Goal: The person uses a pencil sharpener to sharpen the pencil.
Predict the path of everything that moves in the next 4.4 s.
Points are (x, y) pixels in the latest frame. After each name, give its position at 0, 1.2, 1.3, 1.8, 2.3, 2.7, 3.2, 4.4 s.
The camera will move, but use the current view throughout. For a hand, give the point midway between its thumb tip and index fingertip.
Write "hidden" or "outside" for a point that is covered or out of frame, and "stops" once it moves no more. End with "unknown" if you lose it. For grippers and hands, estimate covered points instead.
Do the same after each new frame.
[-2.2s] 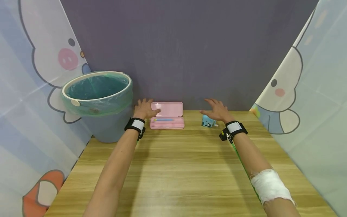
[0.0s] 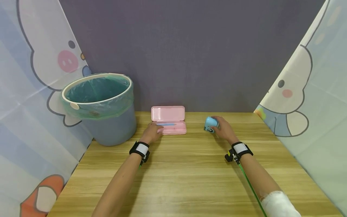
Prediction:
pink pencil case: (169, 121) (167, 128) stops
blue pencil: (166, 125) (164, 132) (164, 132) (166, 132) (167, 132) (166, 132) (163, 130) (168, 147)
blue crank pencil sharpener: (211, 125) (188, 147) stops
left hand: (162, 131) (159, 139) (160, 139) (162, 132) (162, 134) (162, 135) (158, 134) (167, 149)
right hand: (214, 123) (188, 146) stops

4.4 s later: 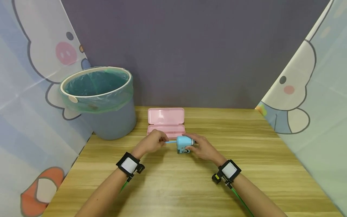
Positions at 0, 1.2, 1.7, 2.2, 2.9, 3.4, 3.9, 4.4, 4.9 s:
left hand: (165, 144) (169, 142) (184, 143) (184, 153) stops
right hand: (184, 143) (181, 143) (191, 147) (194, 156) (194, 158) (196, 159) (198, 156) (198, 151) (198, 148)

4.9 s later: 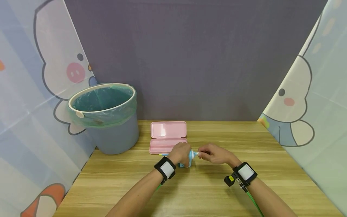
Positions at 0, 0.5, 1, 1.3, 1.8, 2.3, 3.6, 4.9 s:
right hand: (200, 160) (199, 157) (199, 153) (197, 152) (196, 150) (196, 151) (196, 165) (198, 173)

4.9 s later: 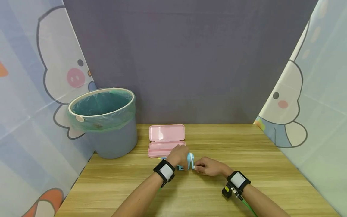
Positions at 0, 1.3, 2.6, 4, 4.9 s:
right hand: (197, 175) (198, 174) (199, 170) (198, 159) (196, 155)

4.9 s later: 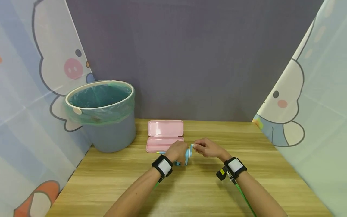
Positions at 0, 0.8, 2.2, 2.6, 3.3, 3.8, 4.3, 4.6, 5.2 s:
right hand: (195, 151) (194, 149) (193, 154) (193, 156) (194, 164) (194, 168) (196, 170) (195, 171) (198, 168)

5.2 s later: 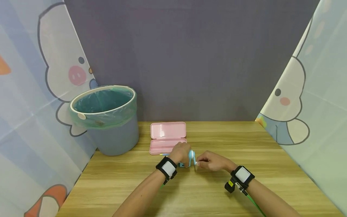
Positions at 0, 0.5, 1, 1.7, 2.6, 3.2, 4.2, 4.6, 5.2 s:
right hand: (201, 169) (201, 167) (200, 163) (200, 157) (197, 150) (196, 149) (196, 150) stops

